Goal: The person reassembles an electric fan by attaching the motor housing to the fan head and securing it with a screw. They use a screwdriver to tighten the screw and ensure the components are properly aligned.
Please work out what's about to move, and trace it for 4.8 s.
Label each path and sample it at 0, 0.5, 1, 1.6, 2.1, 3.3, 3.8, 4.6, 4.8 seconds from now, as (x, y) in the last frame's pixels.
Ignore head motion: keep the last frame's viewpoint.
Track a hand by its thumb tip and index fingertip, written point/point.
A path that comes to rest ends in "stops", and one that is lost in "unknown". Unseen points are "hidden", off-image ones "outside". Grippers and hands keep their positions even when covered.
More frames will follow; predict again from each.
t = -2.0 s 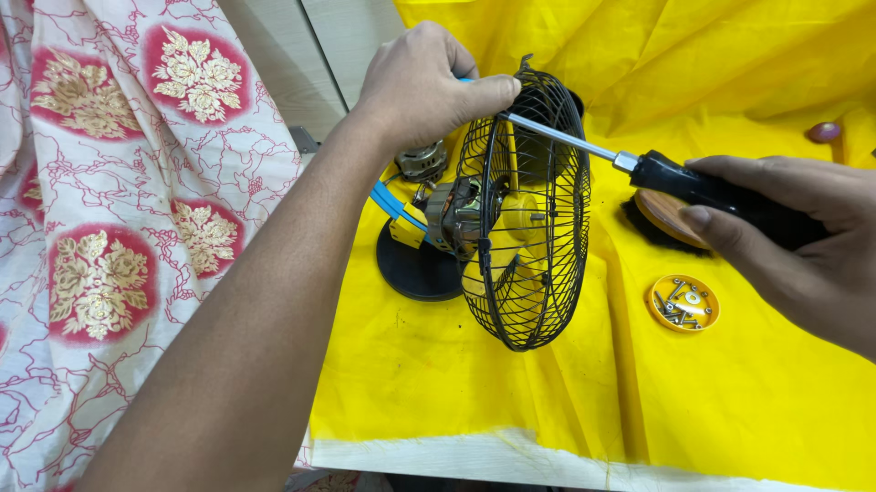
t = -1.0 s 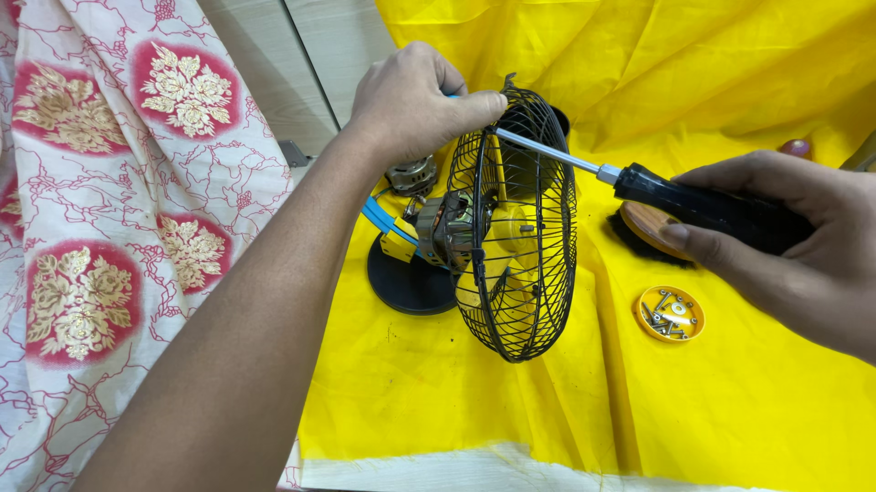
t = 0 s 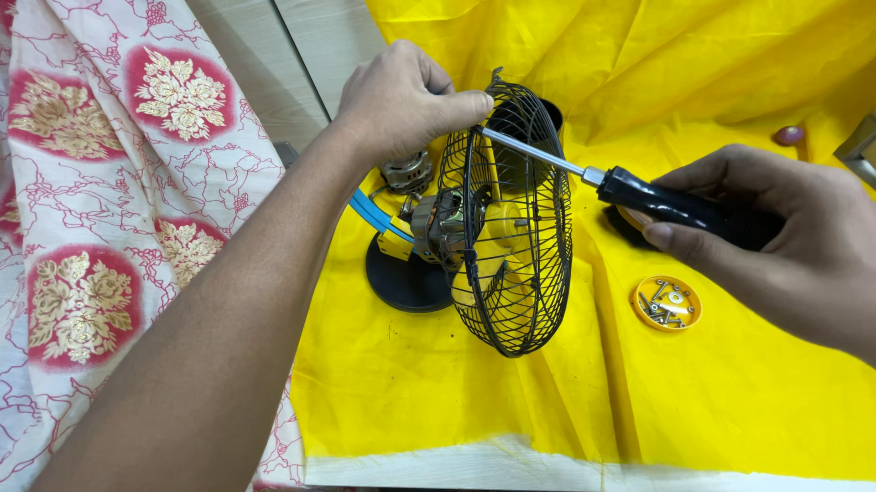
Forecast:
right hand: (672, 234)/(678, 196) (690, 196)/(671, 226) (666, 226)/(667, 177) (699, 201)/(679, 228) (677, 240)/(672, 194) (690, 207)/(645, 239) (686, 237)/(681, 187) (695, 241)/(704, 205) (685, 232)/(693, 202)

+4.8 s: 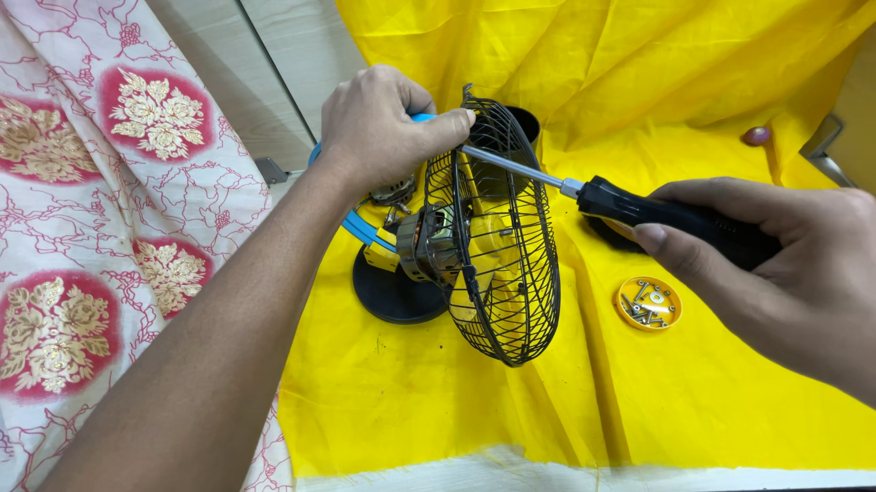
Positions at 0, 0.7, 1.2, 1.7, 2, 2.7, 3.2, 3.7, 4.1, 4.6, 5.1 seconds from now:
black-handled screwdriver: (613, 202) (632, 204) (624, 220) (633, 205) (625, 216) (636, 194) (638, 197) (635, 192) (648, 185) stops
left hand: (465, 120)/(403, 149) (472, 124)/(422, 150) (467, 124)/(420, 151) (476, 124)/(427, 146) (476, 120)/(419, 145) (475, 119)/(420, 147) (480, 117)/(423, 141) (493, 106)/(419, 138) (482, 103)/(433, 128) (474, 112)/(408, 131) (481, 111)/(411, 134)
right hand: (661, 236)/(668, 206) (678, 242)/(696, 202) (680, 220)/(677, 259) (673, 241)/(679, 197) (663, 238)/(643, 223) (677, 220)/(673, 189) (684, 223)/(677, 196) (683, 219)/(666, 201) (692, 213)/(680, 183) (697, 219)/(682, 194) (693, 218)/(679, 192)

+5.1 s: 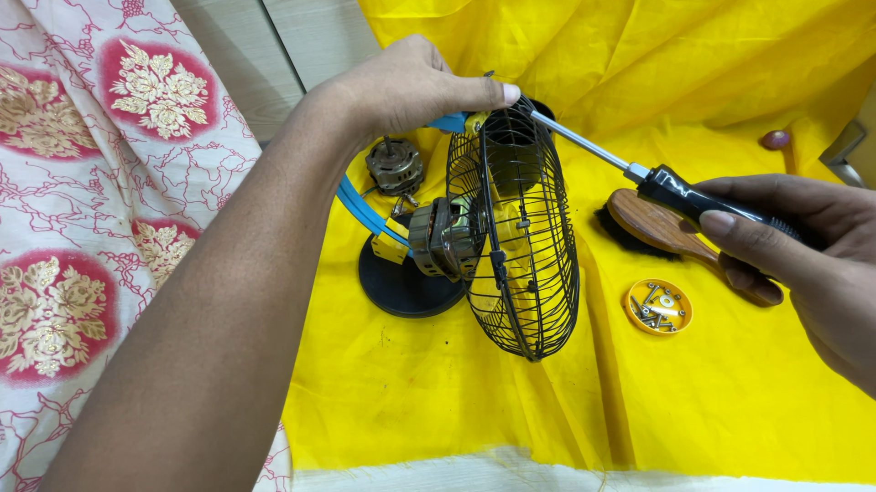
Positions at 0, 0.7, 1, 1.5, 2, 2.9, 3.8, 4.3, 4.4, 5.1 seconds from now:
table fan with black wire cage and blue arm: (485, 234) (484, 230) (484, 229) (488, 230) (486, 230) (485, 232) (456, 220) (450, 229) (448, 229) (426, 229)
black-handled screwdriver: (671, 190) (668, 190) (669, 188) (676, 188) (688, 202) (714, 217) (769, 245) (773, 242) (767, 243) (795, 179)
left hand: (505, 102)/(431, 123) (493, 95)/(466, 113) (493, 94)/(468, 112) (504, 90)/(454, 111) (480, 90)/(446, 80) (367, 142)/(328, 104) (378, 280)/(358, 256) (445, 315)/(398, 276) (447, 317)/(395, 271) (502, 342)/(459, 299)
right hand: (715, 221)/(700, 195) (713, 224)/(700, 195) (718, 221)/(701, 192) (722, 223)/(703, 198) (731, 229)/(708, 214) (740, 231)/(715, 227) (746, 256)/(754, 251) (750, 252)/(768, 243) (746, 254)/(764, 241) (692, 268)/(692, 251)

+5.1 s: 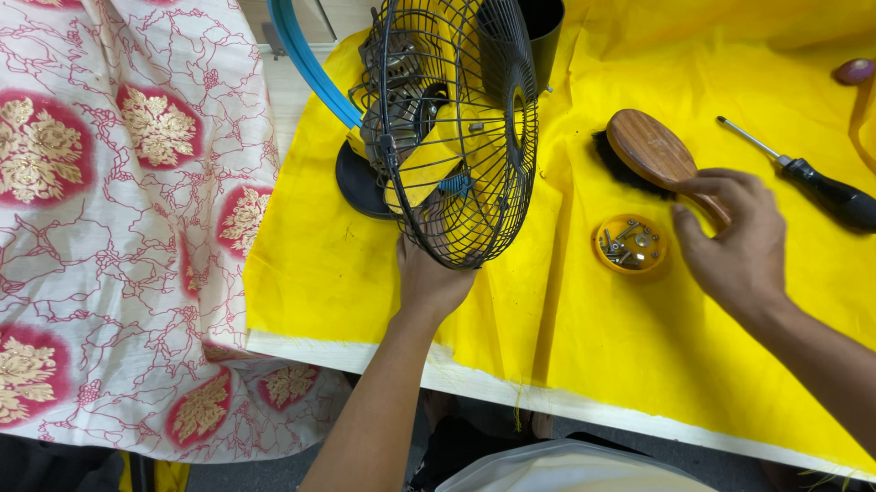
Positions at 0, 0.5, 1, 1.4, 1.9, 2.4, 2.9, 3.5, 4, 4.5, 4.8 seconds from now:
table fan with black wire cage and blue arm: (430, 131) (435, 138) (426, 132) (429, 124) (424, 115) (421, 102) (415, 96) (405, 99) (400, 103) (405, 98) (406, 110)
left hand: (481, 251)/(450, 205) (493, 248)/(472, 204) (496, 243)/(470, 196) (488, 238)/(470, 210) (481, 235)/(473, 199) (486, 244)/(464, 186) (485, 250)/(472, 233) (482, 251)/(462, 210) (465, 256)/(447, 214) (367, 191)/(347, 154) (362, 163)/(330, 103)
right hand: (680, 209)/(686, 193) (546, 201)/(516, 217) (529, 186)/(497, 201) (526, 183)/(492, 197) (513, 186)/(478, 197) (505, 174)/(473, 186) (497, 169)/(463, 183) (478, 166)/(445, 179) (480, 161)/(448, 173) (501, 153)/(463, 165) (523, 178)/(505, 197)

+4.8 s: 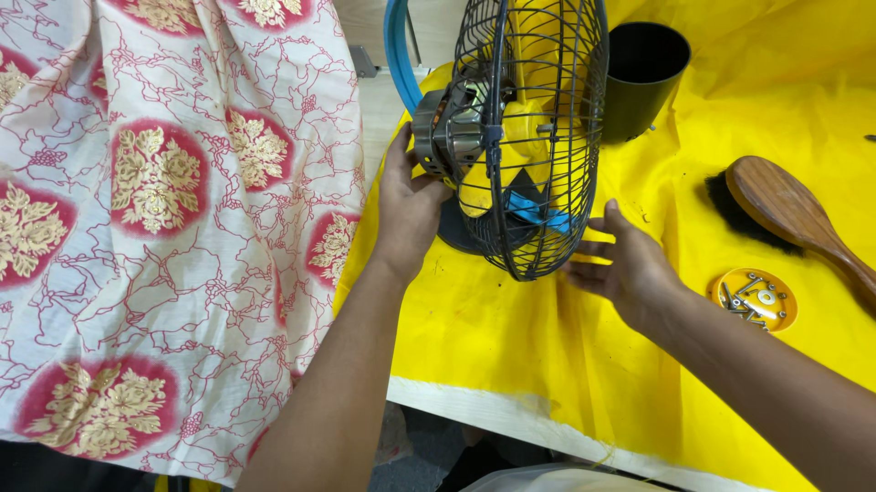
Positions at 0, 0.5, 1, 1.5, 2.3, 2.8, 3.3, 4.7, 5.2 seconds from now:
table fan with black wire cage and blue arm: (501, 134) (529, 132) (533, 129) (505, 126) (505, 126) (505, 126) (505, 126) (535, 132) (542, 134)
black cylindrical motor housing: (637, 79) (637, 79) (645, 79) (677, 171) (681, 370) (617, 383) (476, 328) (366, 195) (397, 168)
left hand: (447, 185)/(418, 125) (464, 182)/(457, 128) (460, 188)/(439, 141) (444, 209)/(410, 174) (501, 320)/(494, 308) (473, 325)/(536, 350) (384, 359)/(434, 324) (323, 187)/(354, 183) (366, 153)/(377, 154)
right hand: (610, 207)/(585, 225) (669, 142)/(708, 71) (668, 124)/(671, 87) (699, 187)/(710, 171) (665, 358)/(681, 347) (644, 427)/(645, 413) (619, 403)/(622, 342) (508, 272)/(622, 138) (519, 279)/(632, 132)

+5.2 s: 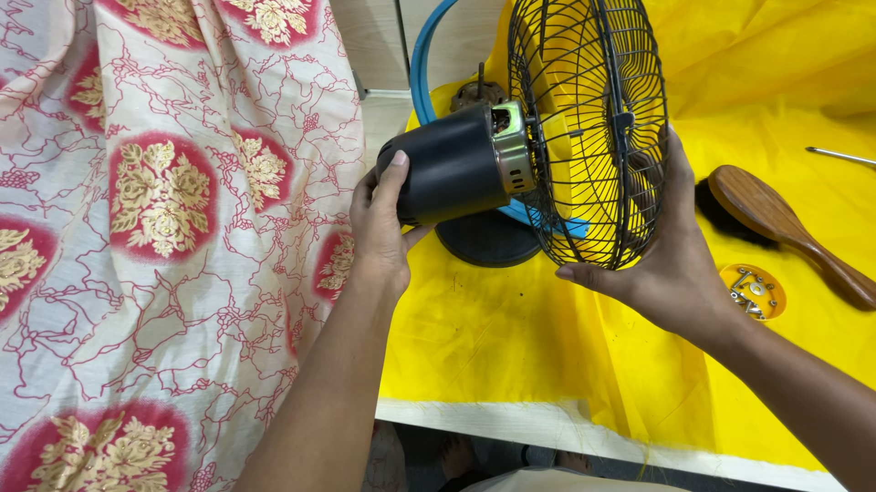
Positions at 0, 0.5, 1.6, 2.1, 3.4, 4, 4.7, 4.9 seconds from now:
table fan with black wire cage and blue arm: (558, 139) (552, 142) (556, 141) (552, 148) (574, 162) stops
black cylindrical motor housing: (443, 169) (452, 165) (456, 164) (452, 172) (460, 175) (462, 177) (468, 180) (468, 183)
left hand: (398, 159)/(393, 163) (418, 150)/(414, 152) (375, 140)/(415, 145) (377, 91)/(432, 103) (381, 91)/(414, 128) (366, 99)/(414, 130) (383, 114)/(411, 140) (366, 130)/(416, 135)
right hand: (566, 272)/(669, 128) (562, 276)/(656, 131) (561, 277)/(666, 144) (568, 281)/(638, 147) (659, 89)/(602, 97) (664, 77)/(604, 93) (614, 81)/(604, 99) (652, 69)/(598, 83)

